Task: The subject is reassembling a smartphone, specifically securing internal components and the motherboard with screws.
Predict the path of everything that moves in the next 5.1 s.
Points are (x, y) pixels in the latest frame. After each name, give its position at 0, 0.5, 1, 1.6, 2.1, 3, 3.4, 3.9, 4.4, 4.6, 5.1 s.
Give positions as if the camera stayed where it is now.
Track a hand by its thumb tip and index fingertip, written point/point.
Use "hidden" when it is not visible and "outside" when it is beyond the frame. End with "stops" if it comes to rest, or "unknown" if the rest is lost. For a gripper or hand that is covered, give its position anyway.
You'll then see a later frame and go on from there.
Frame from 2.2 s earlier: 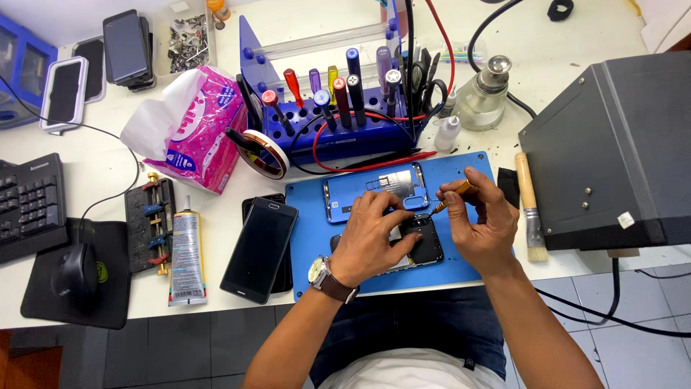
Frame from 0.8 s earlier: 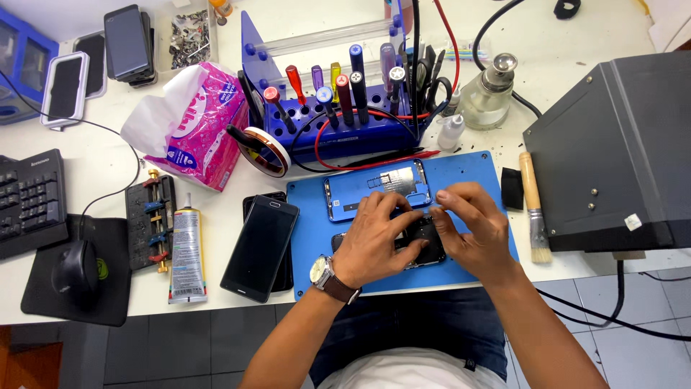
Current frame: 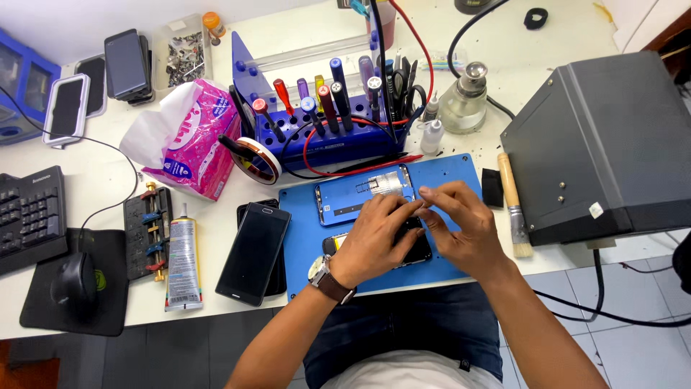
gold precision screwdriver: (425, 204) (414, 197) (417, 195) (418, 195) (414, 197) (416, 194) (443, 193) (451, 194) (447, 207) (441, 212) (433, 213)
left hand: (417, 232)/(424, 205) (422, 216)/(417, 207) (419, 215)/(418, 207) (422, 218)/(418, 207) (422, 218)/(419, 206) (398, 218)/(417, 204) (409, 219)/(419, 204) (420, 208)/(422, 204) (415, 202)/(420, 199) stops
right hand: (425, 208)/(420, 188) (414, 202)/(409, 179) (420, 197)/(412, 178) (422, 198)/(409, 181) (418, 203)/(407, 184) (414, 201)/(411, 175) (446, 191)/(449, 165) (458, 186)/(464, 162) (446, 201)/(450, 178) (440, 206)/(439, 184) (426, 212)/(423, 192)

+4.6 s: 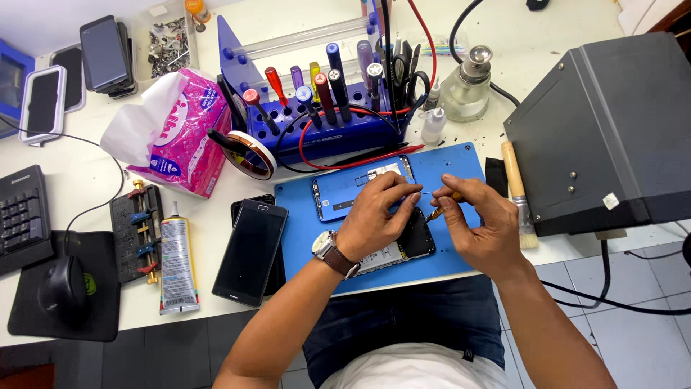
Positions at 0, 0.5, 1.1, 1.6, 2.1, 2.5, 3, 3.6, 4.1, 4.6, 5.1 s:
gold precision screwdriver: (445, 205) (437, 206) (431, 204) (441, 196) (425, 205) (424, 204) (427, 205) (427, 205) (423, 204) (425, 204) (419, 203)
left hand: (416, 196)/(421, 192) (415, 196)/(420, 192) (413, 198)/(419, 192) (425, 227)/(425, 215) (426, 232)/(422, 222) (426, 226)/(428, 219) (434, 228)/(434, 217) (430, 226)/(431, 217) (428, 226)/(431, 216) stops
right hand: (444, 199)/(443, 176) (430, 206)/(427, 185) (415, 205)/(418, 182) (421, 191)/(436, 167) (413, 208)/(417, 191) (423, 209)/(414, 192) (427, 211)/(416, 192) (430, 210)/(420, 193) (429, 212)/(413, 189) (429, 210)/(418, 193) (422, 208)/(412, 192)

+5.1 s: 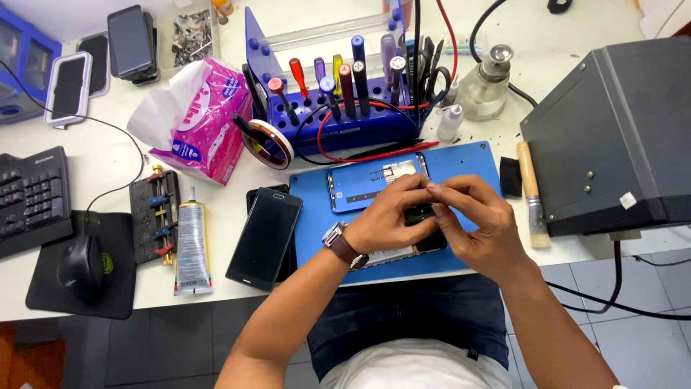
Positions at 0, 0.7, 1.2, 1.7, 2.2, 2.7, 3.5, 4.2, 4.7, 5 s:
gold precision screwdriver: (435, 198) (444, 198) (438, 201) (440, 196) (443, 202) (444, 201) (439, 204) (453, 201) (463, 201) (467, 198)
left hand: (439, 220)/(443, 208) (443, 221)/(442, 210) (441, 219)/(439, 211) (446, 225)/(441, 211) (445, 229)/(438, 212) (445, 243)/(441, 210) (414, 218)/(430, 202) (418, 218)/(432, 203) (424, 227)/(428, 218) (427, 228)/(429, 219)
right hand: (437, 204)/(429, 187) (440, 206)/(437, 183) (435, 209)/(433, 190) (436, 205)/(432, 184) (445, 208)/(441, 189) (446, 206)/(442, 187) (440, 215)/(433, 196) (442, 206)/(442, 175) (455, 203)/(461, 171) (459, 199)/(467, 167)

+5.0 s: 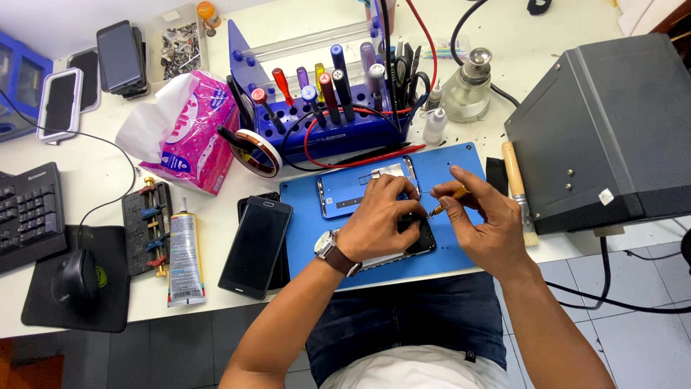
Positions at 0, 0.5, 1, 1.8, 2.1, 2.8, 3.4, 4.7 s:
gold precision screwdriver: (451, 198) (465, 193) (470, 194) (465, 195) (464, 197) (447, 199) (422, 195) (416, 204)
left hand: (416, 229)/(418, 220) (423, 225)/(418, 220) (424, 223)/(413, 219) (433, 213)/(428, 214) (430, 209)/(426, 212) (413, 195)/(405, 202) (406, 196)/(399, 201) (412, 232)/(415, 216)
right hand: (444, 199)/(451, 167) (467, 183)/(481, 158) (475, 175)/(491, 155) (465, 182)/(478, 160) (467, 183)/(478, 161) (438, 196)/(450, 171) (406, 205)/(405, 185) (417, 211)/(406, 193)

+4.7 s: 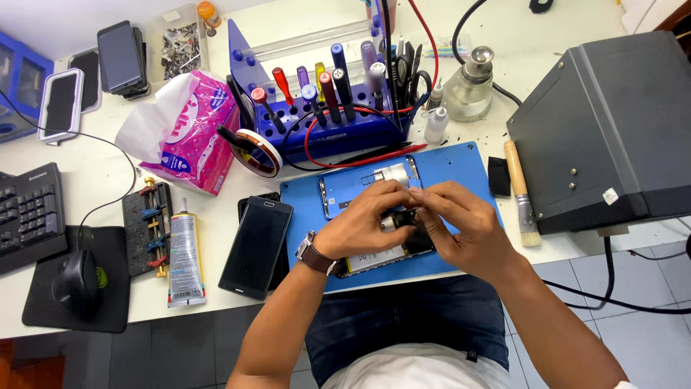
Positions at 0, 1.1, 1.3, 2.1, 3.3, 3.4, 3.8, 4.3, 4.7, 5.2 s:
gold precision screwdriver: (416, 203) (420, 199) (414, 205) (411, 198) (414, 197) (413, 197) (419, 195) (424, 197) (425, 197) (443, 196)
left hand: (412, 230)/(415, 214) (419, 218)/(421, 209) (421, 230)/(420, 215) (421, 226)/(419, 214) (396, 217)/(407, 211) (394, 216)/(405, 211) (397, 208)/(409, 202) (399, 218)/(415, 206) (402, 220)/(411, 213) (406, 221)/(417, 211)
right hand: (417, 210)/(406, 192) (417, 213)/(405, 197) (417, 211)/(405, 195) (414, 206)/(403, 188) (419, 207)/(404, 184) (413, 211)/(403, 188) (423, 215)/(416, 181) (416, 212)/(420, 177) (423, 205)/(421, 174) (434, 203)/(439, 168)

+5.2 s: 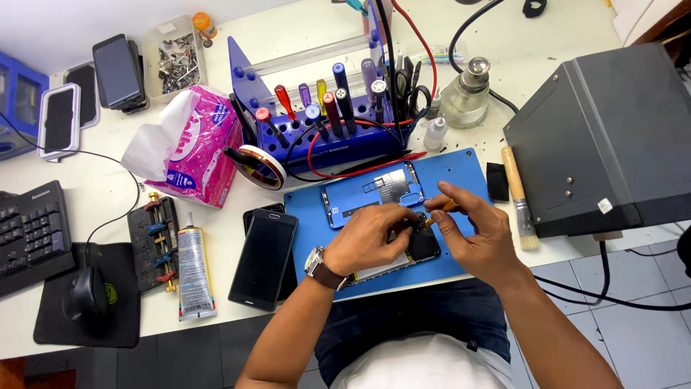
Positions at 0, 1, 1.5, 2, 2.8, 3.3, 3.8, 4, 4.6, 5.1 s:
gold precision screwdriver: (444, 209) (460, 207) (456, 225) (444, 233) (436, 236) (437, 248) (442, 242) (439, 242) stops
left hand: (408, 232)/(418, 222) (418, 225)/(422, 218) (414, 225)/(418, 218) (411, 231)/(421, 221) (428, 254)/(428, 242) (439, 257)/(445, 245) (443, 256)/(436, 239) (443, 247)/(441, 243) (439, 247)/(437, 239) (437, 248)/(445, 241)
right hand: (435, 215)/(439, 183) (460, 204)/(470, 174) (449, 222)/(455, 195) (432, 237)/(431, 217) (432, 240)/(432, 219) (441, 246)/(429, 239) (445, 244)/(429, 226) (441, 247)/(430, 232) (439, 242)/(428, 231) (435, 243)/(421, 231)

